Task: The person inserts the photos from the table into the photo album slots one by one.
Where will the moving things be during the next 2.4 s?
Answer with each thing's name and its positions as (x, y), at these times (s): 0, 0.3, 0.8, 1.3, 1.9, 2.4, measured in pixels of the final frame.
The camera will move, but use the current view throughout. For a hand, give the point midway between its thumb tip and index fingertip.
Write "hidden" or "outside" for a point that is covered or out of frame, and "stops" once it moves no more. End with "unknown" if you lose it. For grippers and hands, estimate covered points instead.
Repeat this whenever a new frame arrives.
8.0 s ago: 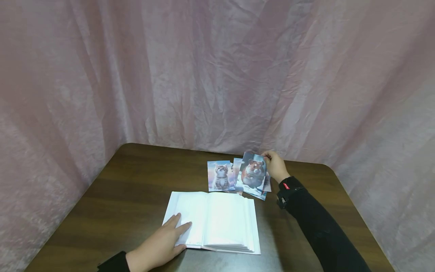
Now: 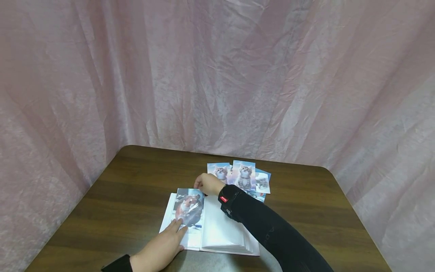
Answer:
orange tiger cub photo: (188, 210) (188, 211) (187, 215) (186, 218) stops
right hand: (196, 189) (197, 189) (196, 193) (195, 197) (194, 197) unknown

